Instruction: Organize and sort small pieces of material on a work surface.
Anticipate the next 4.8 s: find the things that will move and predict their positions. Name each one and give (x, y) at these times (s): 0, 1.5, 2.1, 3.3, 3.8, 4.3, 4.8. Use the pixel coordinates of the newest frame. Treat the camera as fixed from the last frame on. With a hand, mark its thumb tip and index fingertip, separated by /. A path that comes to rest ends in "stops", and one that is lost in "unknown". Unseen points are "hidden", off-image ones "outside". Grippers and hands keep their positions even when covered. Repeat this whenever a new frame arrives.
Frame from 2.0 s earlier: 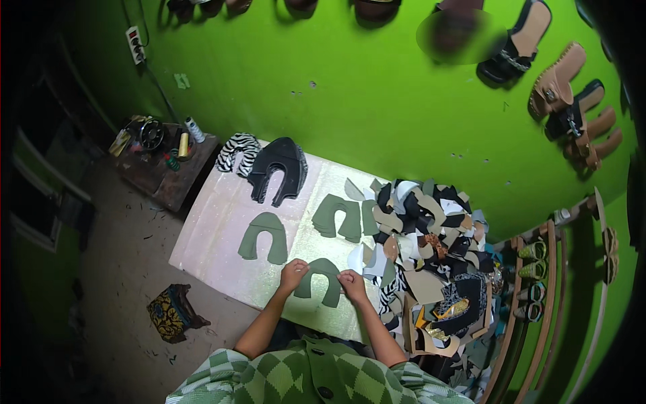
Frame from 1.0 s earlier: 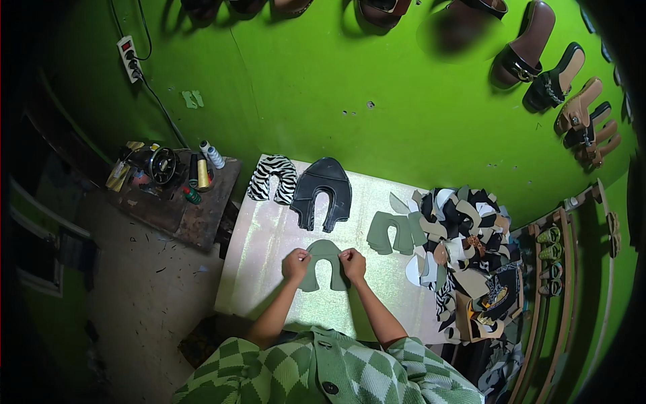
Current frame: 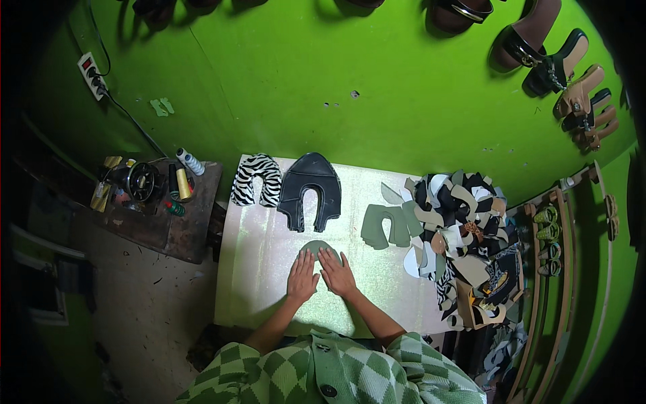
green U-shaped material piece: (387, 212) (385, 212) (392, 263) (389, 290) stops
green half-moon toe cap: hidden hidden hidden (403, 280) (398, 278) (391, 281) (388, 281)
left hand: (318, 275)/(312, 254) (360, 228)/(356, 228) (367, 277)/(363, 281) (377, 286)/(379, 279) (376, 289)/(374, 286) (372, 285)/(373, 279) (376, 283)/(372, 281)
right hand: (323, 271)/(321, 253) (398, 224)/(399, 223) (407, 274)/(408, 271) (407, 280)/(407, 274) (403, 278)/(401, 275) (396, 280)/(396, 277) (394, 284)/(393, 278)

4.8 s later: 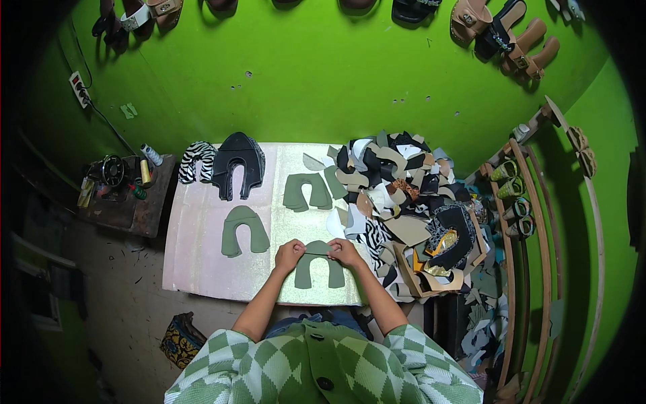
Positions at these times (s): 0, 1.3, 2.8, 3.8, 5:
green U-shaped material piece: (319, 257) (319, 257) (319, 257) (319, 257) (279, 239)
green half-moon toe cap: (317, 247) (317, 247) (319, 248) (319, 248) (278, 230)
left hand: (305, 250)/(302, 248) (301, 253)/(297, 248) (311, 271)/(309, 254) (310, 267)/(311, 253) (263, 242)/(261, 240)
right hand: (326, 252)/(326, 247) (330, 252)/(334, 252) (344, 265)/(335, 253) (345, 266)/(332, 255) (295, 233)/(296, 232)

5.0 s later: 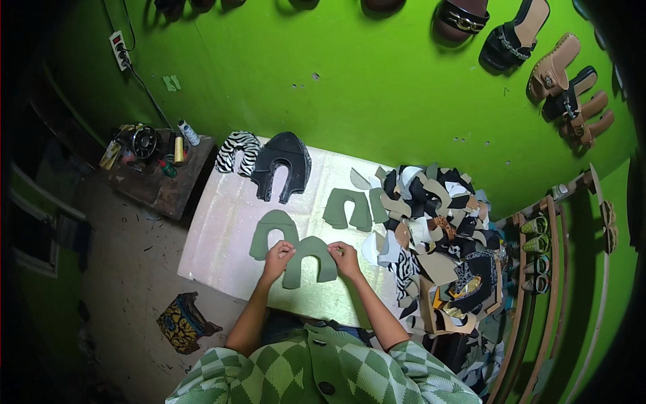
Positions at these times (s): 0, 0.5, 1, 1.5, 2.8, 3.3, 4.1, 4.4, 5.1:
green U-shaped material piece: (311, 251) (279, 228) stops
green half-moon toe cap: (312, 242) (280, 218) stops
green U-shaped material piece: (350, 196) (350, 196) (350, 196) (350, 196) (350, 196) (349, 197) (351, 196) (350, 197) (357, 272)
left hand: (294, 251)/(292, 248) (268, 228)/(266, 226) (266, 228)/(263, 225) (274, 246)/(271, 225) (323, 222)/(318, 217) (323, 217)/(318, 218) (332, 213)/(327, 215) (332, 210)/(329, 214) (324, 283)/(320, 280)
right hand: (329, 248)/(329, 247) (297, 225)/(298, 224) (296, 225)/(299, 225) (284, 240)/(283, 223) (357, 228)/(366, 222) (358, 225)/(364, 223) (359, 225)/(366, 223) (362, 222)/(364, 224) (361, 302)/(366, 296)

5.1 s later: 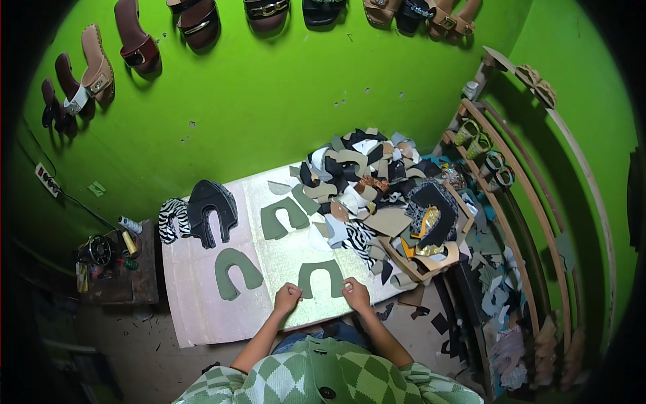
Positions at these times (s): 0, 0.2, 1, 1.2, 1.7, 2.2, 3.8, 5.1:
green half-moon toe cap: hidden hidden hidden hidden hidden (362, 281) (328, 262) (323, 257)
green half-moon material scrap: hidden hidden hidden hidden (336, 258) hidden (300, 243) (300, 243)
left hand: (301, 290)/(297, 290) (299, 297)/(294, 290) (301, 297)/(297, 285) (309, 287)/(305, 275) (331, 279)/(330, 265) (342, 276)/(342, 257) (296, 255)/(297, 255) (312, 256)/(307, 253)
right hand: (343, 290)/(345, 283) (348, 294)/(347, 285) (368, 266)/(370, 251) (350, 271)/(349, 253) (391, 281)/(391, 276) (394, 248)/(395, 231) (334, 259)/(331, 254) (330, 256)/(330, 252)

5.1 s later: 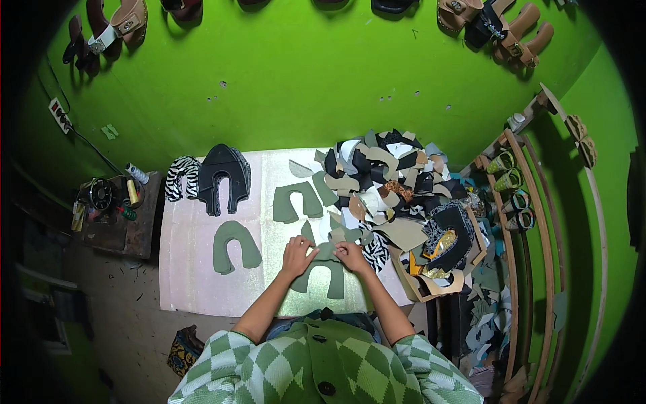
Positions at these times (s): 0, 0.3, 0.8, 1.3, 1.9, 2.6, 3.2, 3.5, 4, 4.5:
green half-moon toe cap: (326, 251) (322, 255) (320, 255) (319, 255) (318, 254) (319, 254) (320, 255) (320, 255) (319, 255) (307, 258)
left hand: (316, 249)/(311, 244) (309, 264)/(305, 257) (314, 258)/(309, 243) (309, 257)/(307, 255) (308, 260)/(301, 259) (308, 265)/(308, 255) (312, 280)/(310, 262) (311, 276)/(308, 262) (306, 265)/(300, 261) (295, 266)/(291, 265)
right hand: (333, 253)/(334, 248) (336, 257)/(338, 255) (330, 256)/(331, 253) (331, 256)/(331, 252) (333, 256)/(338, 253) (333, 262)/(331, 257) (338, 277)/(333, 264) (344, 273)/(337, 264) (334, 266)/(342, 261) (325, 264)/(328, 263)

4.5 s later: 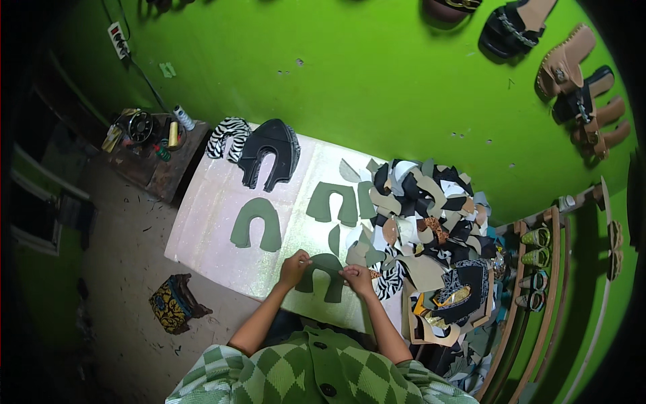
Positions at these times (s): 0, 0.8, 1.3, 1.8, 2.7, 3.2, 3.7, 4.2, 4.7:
green U-shaped material piece: (323, 268) (264, 218) (262, 216) stops
green half-moon toe cap: (325, 260) (265, 208) (263, 206) stops
left hand: (310, 263)/(307, 261) (252, 216)/(249, 213) (251, 215)/(249, 212) (251, 216)/(245, 210) (256, 234)/(255, 214) (241, 237)/(237, 231) (253, 235)/(255, 216) (274, 217)/(275, 209) (312, 215)/(307, 212)
right hand: (339, 272)/(342, 271) (281, 218)/(284, 219) (281, 217)/(285, 217) (281, 219)/(285, 213) (265, 232)/(267, 214) (266, 232)/(267, 213) (266, 231)/(266, 213) (325, 224)/(328, 216) (352, 221)/(357, 219)

